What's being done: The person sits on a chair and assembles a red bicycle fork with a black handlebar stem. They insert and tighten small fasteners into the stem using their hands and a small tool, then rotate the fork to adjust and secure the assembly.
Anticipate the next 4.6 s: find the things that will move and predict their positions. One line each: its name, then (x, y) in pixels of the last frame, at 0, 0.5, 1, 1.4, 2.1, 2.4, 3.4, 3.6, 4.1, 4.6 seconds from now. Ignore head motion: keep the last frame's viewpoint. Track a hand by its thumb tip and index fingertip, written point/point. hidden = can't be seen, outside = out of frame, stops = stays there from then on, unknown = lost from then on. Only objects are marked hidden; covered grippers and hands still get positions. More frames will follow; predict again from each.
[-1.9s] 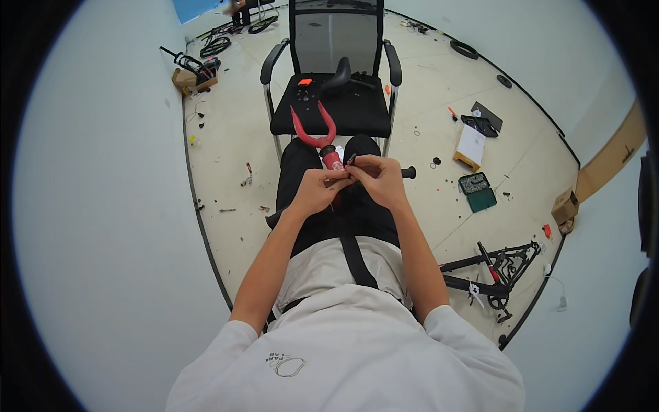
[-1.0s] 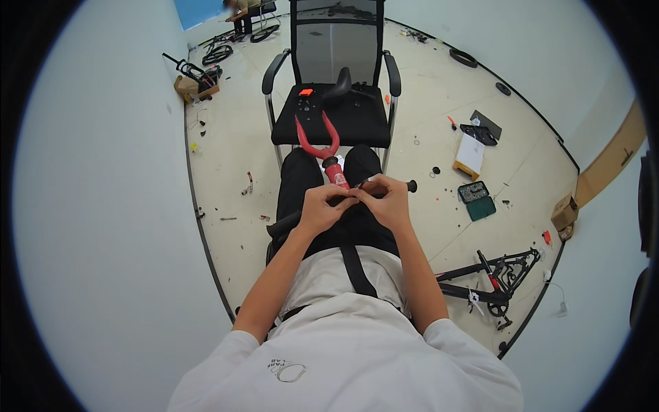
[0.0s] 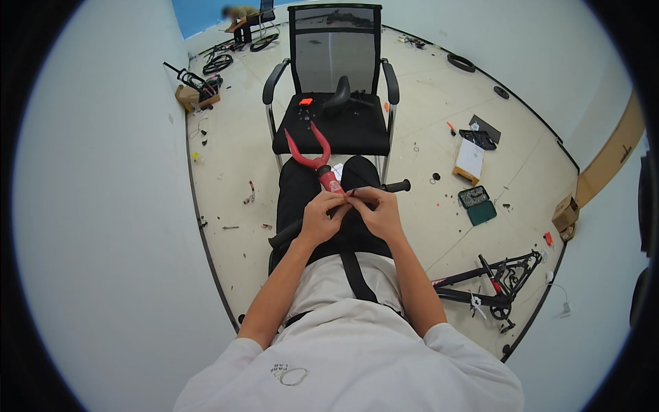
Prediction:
small hex key: (351, 192) (360, 185) (362, 186) (362, 188) (370, 182) (365, 181) (365, 181) (355, 185) (368, 187) (364, 179)
left hand: (347, 208)/(346, 199) (345, 204)/(345, 197) (347, 206)/(346, 200) (350, 209)/(349, 199) (358, 204)/(354, 196) stops
right hand: (351, 200)/(350, 194) (351, 194)/(349, 186) (354, 194)/(351, 190) (362, 190)/(357, 186) (366, 187)/(362, 183) (362, 190)/(365, 185) (361, 192)/(364, 187) (359, 190)/(360, 182) (362, 192)/(366, 188) (364, 189)/(362, 185)

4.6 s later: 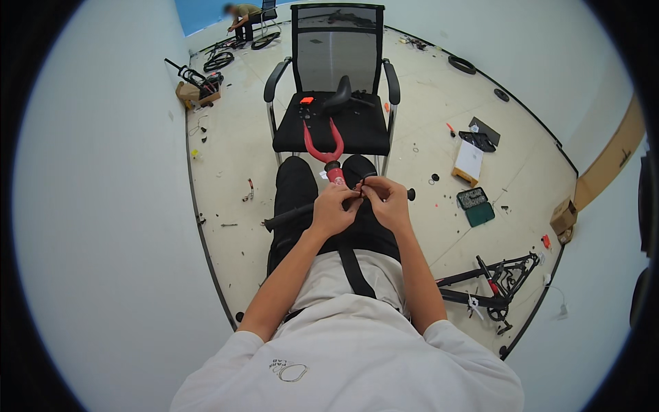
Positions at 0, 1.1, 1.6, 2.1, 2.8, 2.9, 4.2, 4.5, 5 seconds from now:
small hex key: (366, 178) (369, 176) (369, 181) (363, 188) (362, 192) (361, 190) (363, 186) (357, 181) (348, 170)
right hand: (365, 188)/(363, 184) (361, 190)/(361, 185) (369, 185)/(371, 179) (363, 184)/(368, 188) (369, 189)/(357, 193) (363, 188)/(355, 189) (364, 173)/(362, 179) (353, 190)/(352, 188) (349, 168)/(347, 168)

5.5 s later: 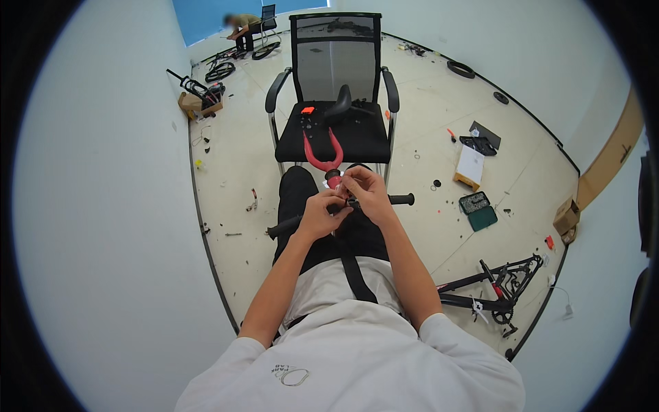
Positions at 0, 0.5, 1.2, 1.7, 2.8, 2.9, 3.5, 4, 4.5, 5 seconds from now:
right hand: (345, 179)/(343, 180) (350, 177)/(347, 179) (352, 179)/(348, 181) (351, 183)/(357, 193) (385, 203)/(380, 205) (385, 202)/(379, 205) (379, 188)/(361, 188) (380, 190)/(366, 184) (379, 193)/(372, 186) (379, 202)/(377, 197)

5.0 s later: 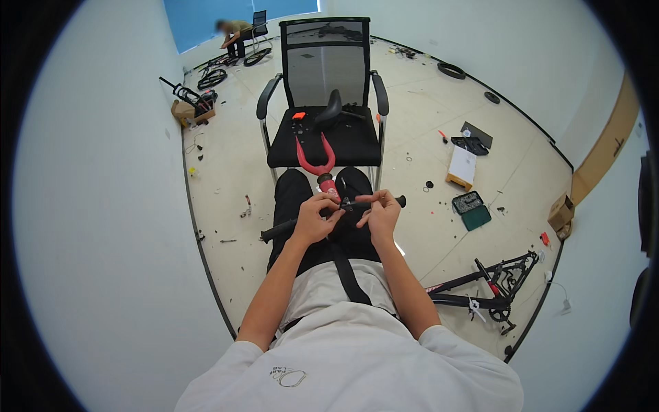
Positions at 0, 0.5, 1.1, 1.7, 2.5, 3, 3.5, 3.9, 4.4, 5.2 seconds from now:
red bicycle fork and frame with black handlebar: (328, 188) (330, 188) (328, 188) (334, 192) (337, 199) (334, 194) (327, 191) (329, 192) (327, 189) (309, 177)
small hex key: (344, 187) (338, 192) (335, 191) (339, 199) (335, 203) (342, 203) (342, 198) (339, 196) (335, 197) (371, 165)
left hand: (342, 213)/(337, 209) (339, 213)/(338, 209) (339, 214)/(335, 211) (336, 220)/(333, 216) (331, 220)/(330, 217) (337, 218)/(336, 211) (341, 215)/(334, 200) (341, 216)/(335, 201) (338, 210)/(332, 196) (328, 196)/(315, 180)
right hand: (371, 204)/(368, 199) (341, 195)/(331, 185) (337, 189)/(329, 183) (344, 199)/(340, 188) (342, 194)/(337, 188) (344, 207)/(348, 200) (348, 197)/(357, 193) (348, 195)/(352, 191) (339, 193)/(344, 189) (380, 174)/(376, 184)

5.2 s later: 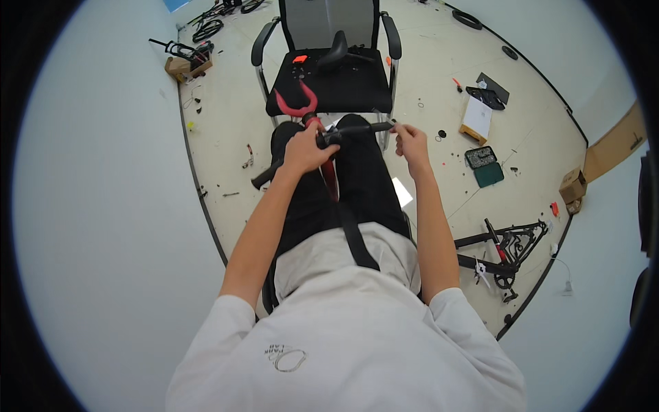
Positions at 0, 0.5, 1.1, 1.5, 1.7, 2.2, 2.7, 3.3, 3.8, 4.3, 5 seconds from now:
red bicycle fork and frame with black handlebar: (315, 128) (320, 142) (310, 133) (307, 123) (305, 122) (305, 126) (305, 129) (308, 131) (306, 132) (307, 131) (299, 130)
small hex key: (386, 116) (369, 106) (360, 98) (353, 90) stops
large black hex key: hidden hidden (337, 69) (391, 135) (353, 175) (342, 153) (341, 155) (345, 152) (343, 156) (337, 170) (355, 153)
left hand: (337, 149)/(322, 131) (341, 168)/(328, 155) (332, 157)/(320, 143) (327, 144)/(318, 128) (317, 135)/(316, 119) (317, 141)/(317, 123) (327, 142)/(320, 127) (329, 145)/(322, 128) (327, 148)/(319, 129) (329, 150)/(317, 136) (330, 142)/(314, 132)
right hand: (396, 127)/(391, 137) (374, 102)/(377, 105) (342, 71)/(342, 68) (393, 109)/(385, 112) (354, 150)/(348, 155) (340, 148)/(335, 151) (344, 147)/(340, 149) (341, 150)/(342, 155) (336, 158)/(343, 159) (326, 192)/(327, 190) (368, 169)/(370, 175)

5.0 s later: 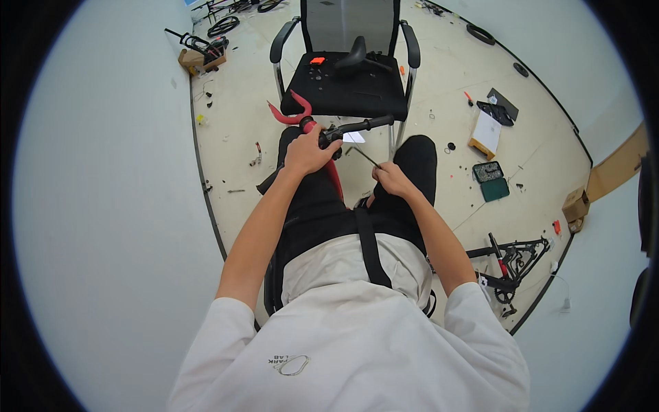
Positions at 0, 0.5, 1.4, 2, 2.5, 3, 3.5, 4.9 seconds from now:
red bicycle fork and frame with black handlebar: (311, 129) (325, 131) (309, 129) (317, 130) stops
left hand: (342, 143)/(325, 132) (346, 154)/(348, 135) (337, 138)/(329, 118) (349, 138)/(338, 120) (355, 138)/(339, 119) (354, 136)/(339, 118) (355, 142)/(343, 122) (352, 142)/(341, 123)
right hand: (377, 173)/(379, 179) (370, 162)/(371, 167) (357, 152)/(351, 166) (359, 156)/(347, 166) (351, 145)/(343, 150) (356, 153)/(349, 164) (358, 157)/(352, 168) (355, 150)/(353, 154)

